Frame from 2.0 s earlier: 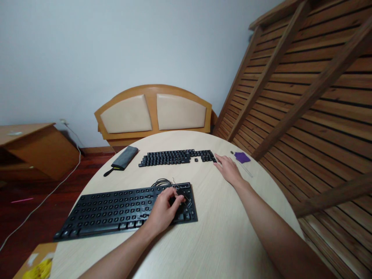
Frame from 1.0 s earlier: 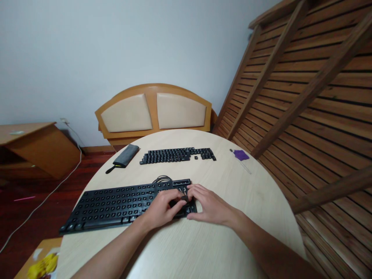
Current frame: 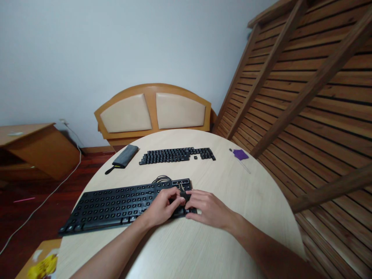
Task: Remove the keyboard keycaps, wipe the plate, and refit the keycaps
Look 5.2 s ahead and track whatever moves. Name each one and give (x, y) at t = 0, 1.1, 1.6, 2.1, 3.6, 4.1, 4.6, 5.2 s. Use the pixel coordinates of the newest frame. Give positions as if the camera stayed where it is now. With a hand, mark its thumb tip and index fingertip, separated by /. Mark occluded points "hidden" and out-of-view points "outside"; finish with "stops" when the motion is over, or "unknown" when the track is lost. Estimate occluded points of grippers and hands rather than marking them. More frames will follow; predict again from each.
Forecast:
wire keycap puller: (183, 195) (185, 196) (182, 192) (181, 191) (180, 190) (180, 190) (180, 189) (173, 184)
left hand: (183, 197)/(180, 204) (185, 200)/(184, 206) (184, 196)/(179, 200) (185, 196)/(179, 200) (183, 192)/(180, 199) (182, 192)/(179, 199) (182, 191)/(179, 198) (174, 186)/(171, 193)
right hand: (186, 218)/(187, 213) (188, 216)/(188, 212) (188, 215)/(184, 210) (188, 214)/(185, 210) (212, 161)/(209, 160) (213, 160)/(209, 158) (214, 161)/(210, 158) (181, 217)/(180, 210)

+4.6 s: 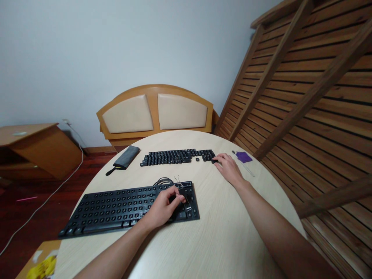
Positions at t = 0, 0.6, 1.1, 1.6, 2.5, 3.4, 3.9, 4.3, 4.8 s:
black keyboard base: (132, 208) (131, 208) (142, 204) (149, 200) stops
wire keycap puller: (182, 192) (174, 187) (177, 189) (183, 195) (182, 203) (176, 188) stops
wide black keycap: hidden hidden hidden hidden hidden (203, 190) (208, 164) stops
left hand: (184, 195)/(181, 202) (176, 190)/(173, 196) (180, 195)/(175, 200) (186, 203)/(181, 207) (188, 212)/(186, 206) (180, 192)/(180, 185) (182, 195)/(181, 188) stops
right hand: (216, 163)/(213, 160) (183, 221)/(181, 215) (188, 221)/(188, 213) (193, 220)/(193, 211) (192, 221)/(191, 213) (198, 194)/(198, 191) (208, 166)/(204, 165) stops

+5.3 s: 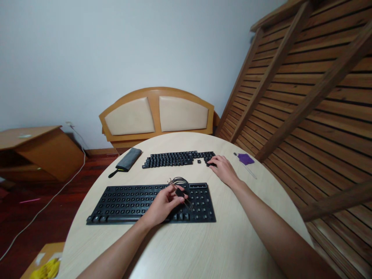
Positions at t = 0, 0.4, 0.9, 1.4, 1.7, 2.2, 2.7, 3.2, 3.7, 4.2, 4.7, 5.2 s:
black keyboard base: (153, 203) (153, 203) (161, 206) (202, 206) (207, 201) (211, 203) (214, 201) stops
wire keycap puller: (179, 192) (178, 191) (178, 191) (173, 185) (170, 182) (169, 188) (170, 184) (167, 186) (163, 189) (160, 189) (159, 189) (159, 191)
left hand: (184, 198)/(184, 191) (183, 196)/(182, 189) (183, 196)/(183, 187) (177, 189)/(177, 177) (173, 185)/(175, 185) (170, 192)/(167, 197) (158, 229)/(168, 188) (150, 214)/(154, 195) (154, 216)/(153, 203) (155, 212)/(151, 205) stops
right hand: (211, 166)/(208, 164) (200, 175)/(198, 171) (201, 198)/(194, 189) (239, 197)/(231, 188) (239, 189)/(232, 182) (166, 188)/(167, 191) (167, 183)/(170, 185) (162, 190)/(165, 185) (156, 191)/(160, 189) (155, 193)/(159, 188) (154, 194)/(154, 191) (155, 195)/(153, 194)

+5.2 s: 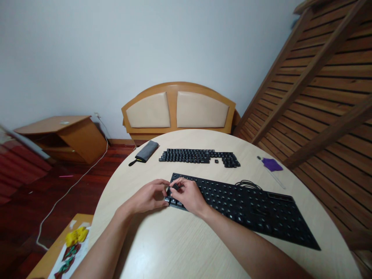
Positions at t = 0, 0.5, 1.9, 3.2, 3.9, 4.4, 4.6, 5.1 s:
wire keycap puller: (175, 186) (176, 185) (180, 180) (179, 180) (185, 177) (184, 181) (182, 183) (182, 184)
black keycap: (167, 199) hidden (161, 163) stops
left hand: (168, 204)/(165, 200) (168, 204)/(167, 200) (161, 164)/(162, 161) (159, 164)/(161, 162) (169, 195)/(173, 191) (174, 207)/(172, 199) stops
right hand: (171, 189)/(169, 188) (171, 187)/(169, 190) (172, 181)/(173, 185) (173, 182)/(173, 186) (178, 179)/(179, 184) (178, 184)/(177, 185) (177, 186)/(176, 189) (177, 187)/(175, 189)

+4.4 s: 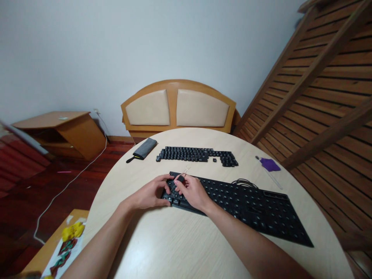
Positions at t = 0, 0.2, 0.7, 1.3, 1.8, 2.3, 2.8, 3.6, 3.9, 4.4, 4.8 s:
left hand: (170, 204)/(168, 197) (169, 204)/(168, 198) (169, 206)/(169, 199) (170, 204)/(169, 199) (170, 204)/(168, 200) (168, 203)/(168, 201) (169, 203)/(169, 202) (165, 167)/(167, 163) (164, 161)/(166, 159) (162, 162)/(164, 159) (161, 162)/(164, 159)
right hand: (175, 181)/(173, 183) (174, 184)/(172, 187) (173, 185)/(172, 187) (171, 186)/(175, 192) (173, 182)/(176, 186) (174, 184)/(173, 185) (175, 181)/(175, 184) stops

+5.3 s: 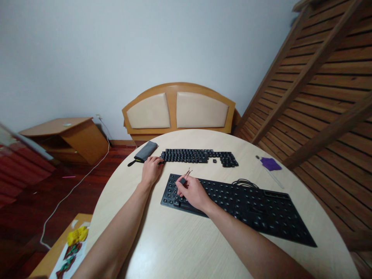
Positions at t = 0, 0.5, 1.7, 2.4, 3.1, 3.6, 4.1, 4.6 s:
wire keycap puller: (183, 181) (183, 179) (186, 186) (187, 187) (188, 185) (192, 180) stops
black keycap: (177, 203) (177, 203) (177, 203) (177, 203) (177, 203) (171, 189) (168, 163) (168, 162)
left hand: (161, 164)/(164, 162) (162, 174)/(166, 169) (177, 212)/(173, 204) (179, 210)/(173, 205) (179, 209)/(177, 204) (173, 192)/(170, 188) (169, 164)/(170, 161) (168, 164)/(170, 163)
right hand: (176, 183)/(176, 185) (176, 179)/(176, 184) (180, 186)/(180, 190) (180, 188)/(179, 191) (181, 186)/(181, 189) (185, 178)/(185, 182) (183, 180)/(184, 184) (183, 181)/(184, 184)

